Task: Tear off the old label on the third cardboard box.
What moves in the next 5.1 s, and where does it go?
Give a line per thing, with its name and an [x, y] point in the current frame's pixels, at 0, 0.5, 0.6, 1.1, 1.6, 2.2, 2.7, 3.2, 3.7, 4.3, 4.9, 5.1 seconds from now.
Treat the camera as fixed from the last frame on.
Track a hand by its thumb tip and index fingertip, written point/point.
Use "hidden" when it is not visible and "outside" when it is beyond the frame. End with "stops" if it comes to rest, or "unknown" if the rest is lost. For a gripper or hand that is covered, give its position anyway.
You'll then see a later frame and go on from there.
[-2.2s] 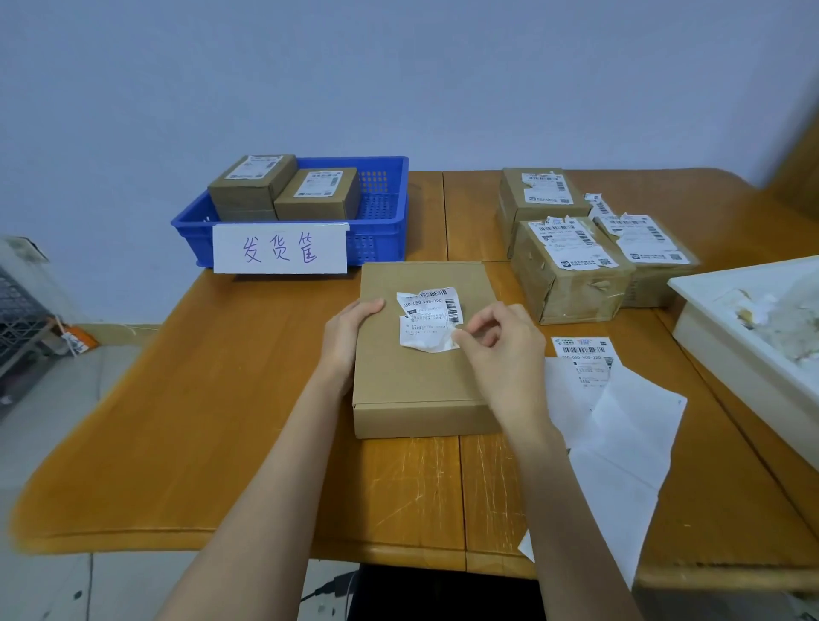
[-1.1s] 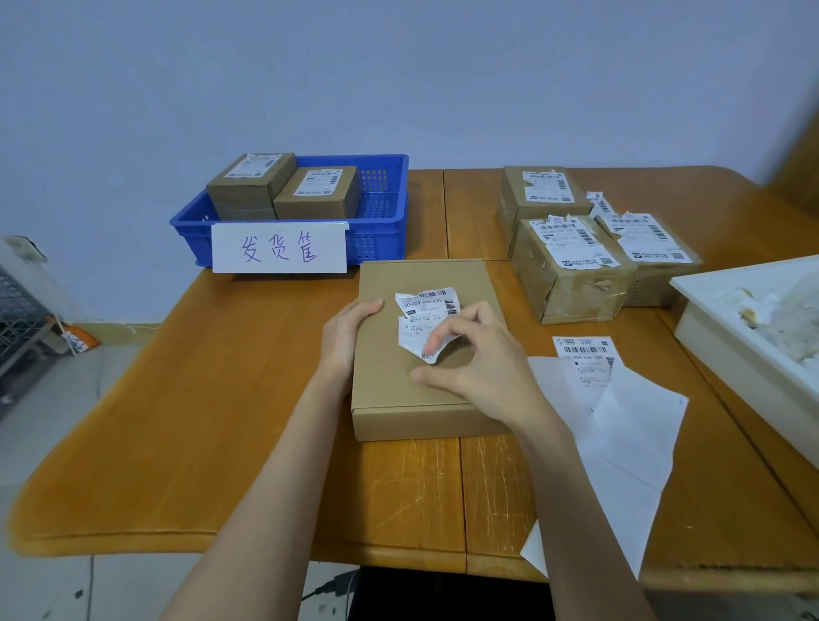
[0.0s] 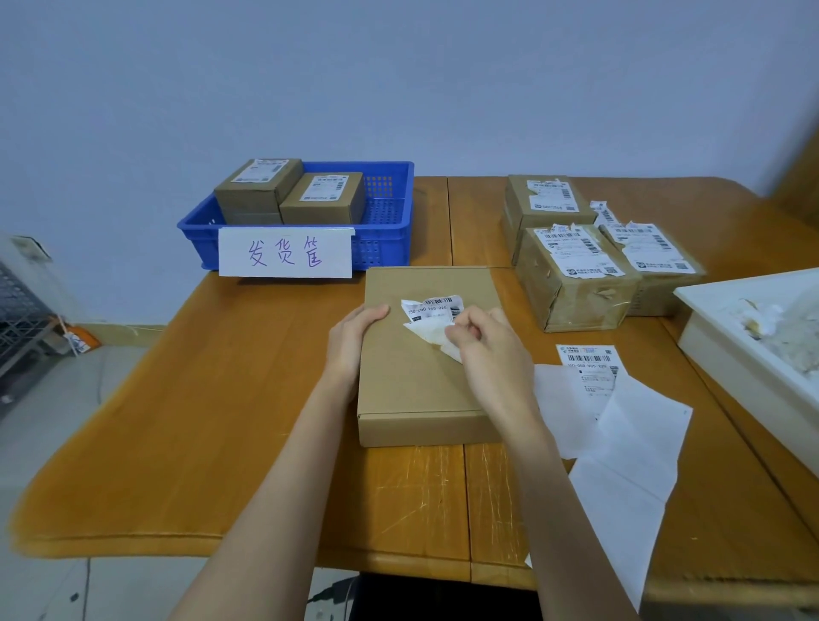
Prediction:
torn old shipping label: [434, 321] [435, 314] [436, 315] [436, 313] [441, 310] [438, 313] [443, 310] [442, 307] [455, 320] stops
right hand: [453, 327]/[459, 345] [442, 325]/[457, 343] [447, 327]/[457, 338] [445, 325]/[455, 331] [441, 335]/[476, 304] [425, 328]/[444, 322] [446, 327]/[455, 321] [443, 319]/[453, 311] [452, 314]/[467, 332] [450, 316]/[466, 339] [446, 290]/[451, 315] [496, 303]/[490, 290]

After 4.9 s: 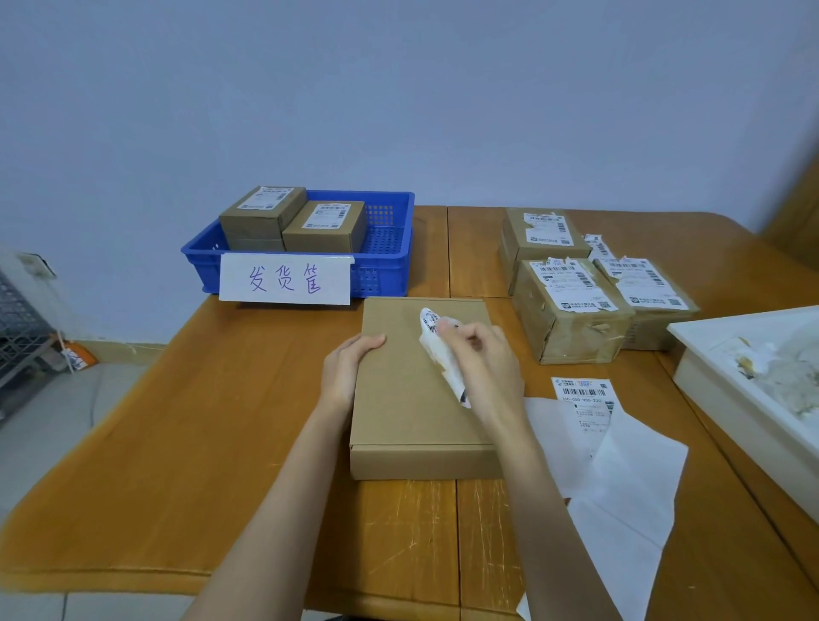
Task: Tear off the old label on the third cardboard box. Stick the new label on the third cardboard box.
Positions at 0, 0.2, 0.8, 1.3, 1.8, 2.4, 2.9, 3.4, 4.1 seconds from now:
torn old shipping label: [443, 350] [444, 351] [443, 348] [441, 334] [461, 319] [481, 327] outside outside outside
left hand: [387, 339]/[392, 341] [385, 340]/[391, 342] [385, 340]/[391, 343] [389, 340]/[392, 343] [387, 339]/[390, 343] [400, 336]/[368, 338] [683, 314]/[689, 346] [757, 391]/[762, 424] [711, 366]/[729, 404]
right hand: [441, 322]/[446, 347] [490, 335]/[485, 322] [453, 330]/[454, 306] [443, 352]/[446, 363] [466, 327]/[468, 315] [454, 343]/[488, 288] [776, 314]/outside outside outside

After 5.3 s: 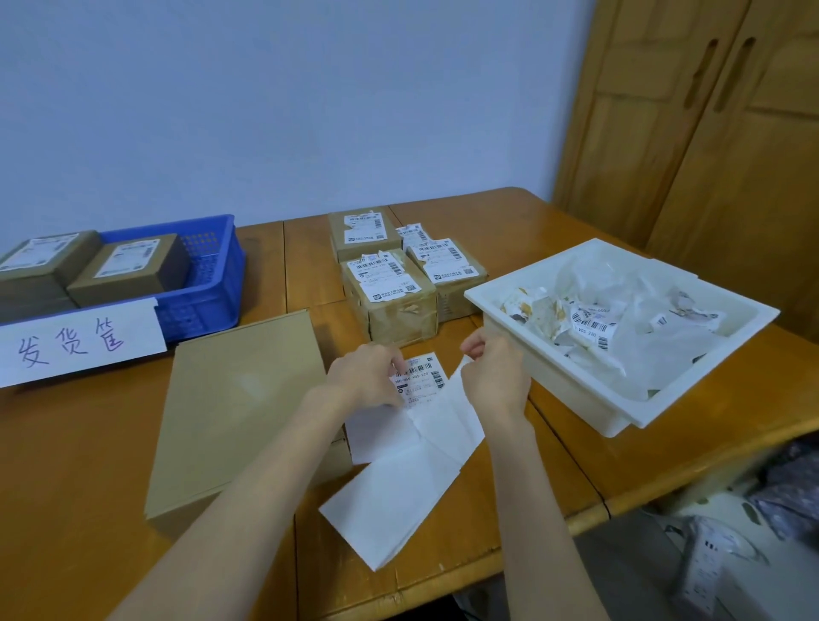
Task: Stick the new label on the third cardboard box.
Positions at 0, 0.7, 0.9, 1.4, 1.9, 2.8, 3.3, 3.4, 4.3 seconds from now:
new shipping label: [421, 380] [412, 374] [410, 376] [411, 372] [417, 338] [415, 299] [409, 310] stops
left hand: [402, 404]/[405, 372] [393, 379]/[391, 348] [385, 374]/[388, 349] [375, 363]/[386, 338] [388, 322]/[394, 306] [392, 318]/[397, 313] [390, 317]/[396, 316] stops
right hand: [482, 365]/[464, 347] [427, 371]/[425, 331] [438, 364]/[430, 351] [442, 353]/[423, 343] [440, 310]/[433, 305] [406, 324]/[413, 311] [405, 325]/[404, 320] stops

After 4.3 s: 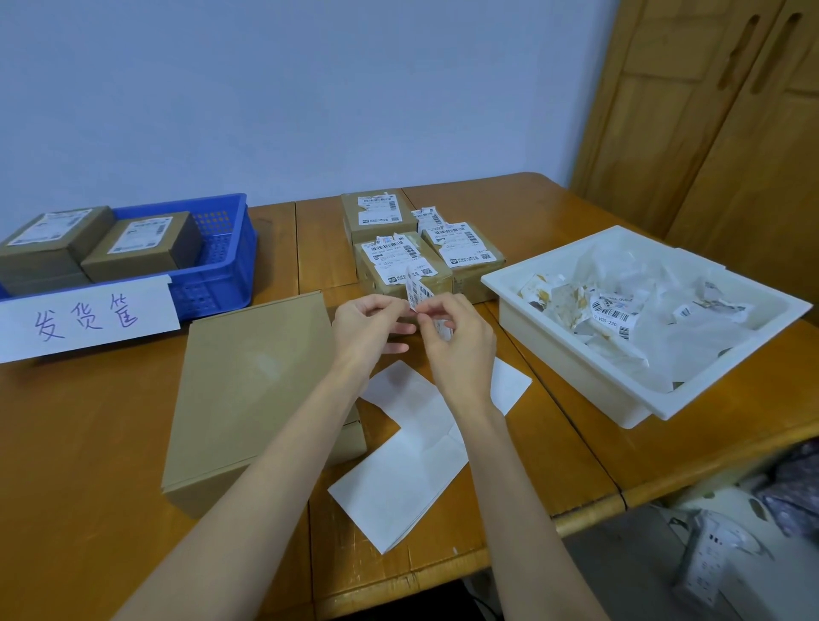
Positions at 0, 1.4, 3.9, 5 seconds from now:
new shipping label: [424, 296] [425, 319] [446, 312] [291, 342]
curled label backing paper: hidden [500, 305] [445, 332] [445, 332]
left hand: [401, 300]/[410, 301] [380, 315]/[373, 321] [438, 301]/[445, 299] [265, 325]/[264, 336]
right hand: [420, 312]/[417, 309] [551, 315]/[543, 306] [499, 297]/[488, 291] [309, 330]/[316, 340]

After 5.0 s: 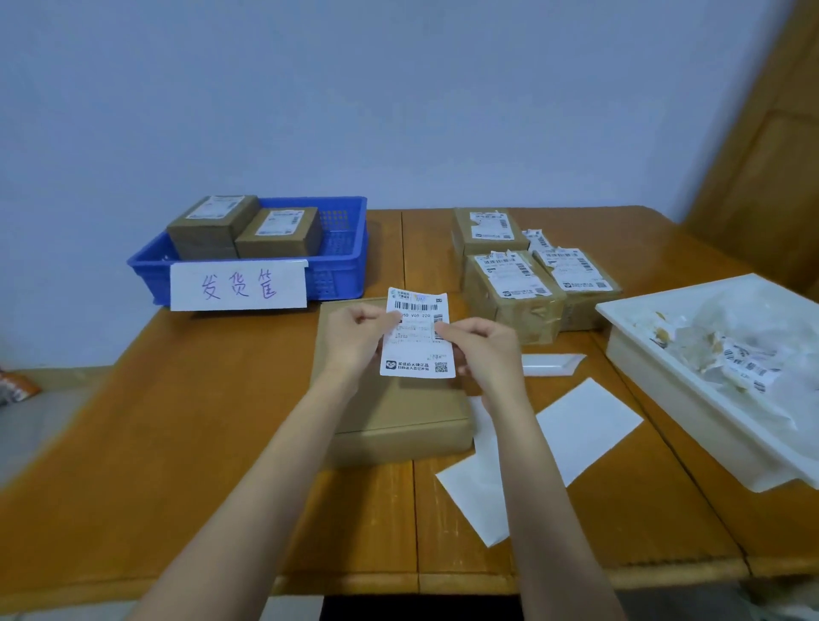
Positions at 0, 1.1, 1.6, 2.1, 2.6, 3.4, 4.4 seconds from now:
flat cardboard box: [394, 382] [394, 382] [394, 382] [394, 382] [394, 382] [383, 377] [388, 360]
new shipping label: [417, 334] [386, 358] [380, 360] [382, 361] [382, 360] [385, 360] [384, 340]
left hand: [396, 315]/[394, 325] [375, 342]/[345, 337] [366, 342]/[368, 315] [366, 336]/[327, 302] [350, 336]/[348, 314] [360, 336]/[300, 336] [356, 334]/[314, 340]
right hand: [437, 326]/[440, 336] [398, 340]/[437, 330] [377, 348]/[380, 319] [408, 342]/[417, 310] [399, 337]/[410, 313] [387, 353]/[454, 329] [435, 332]/[451, 346]

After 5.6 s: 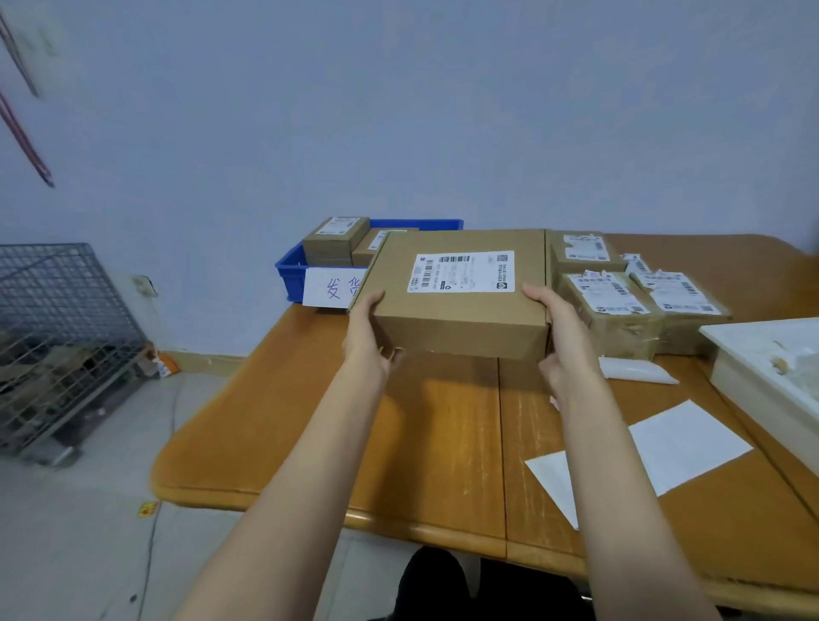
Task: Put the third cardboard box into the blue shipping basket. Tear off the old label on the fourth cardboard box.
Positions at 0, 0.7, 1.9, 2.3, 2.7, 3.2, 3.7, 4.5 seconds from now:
flat cardboard box: [454, 289] [360, 202] [348, 216] stops
new shipping label: [462, 273] [366, 189] [353, 203] stops
small cardboard box with torn label: [584, 256] [584, 256] [584, 256] [584, 256] [584, 257] [563, 228] [501, 268] [473, 367]
left hand: [390, 289]/[377, 314] [315, 197]/[305, 223] [296, 171]/[282, 188] [500, 171]/[489, 189] [577, 242]/[551, 267] [557, 217]/[544, 234] [492, 256]/[477, 272] [463, 353]/[441, 369]
right hand: [516, 290]/[516, 297] [396, 187]/[404, 206] [406, 190]/[412, 208] [538, 167]/[550, 187] [593, 237]/[613, 260] [574, 207]/[593, 227] [510, 249]/[532, 266] [475, 348]/[500, 360]

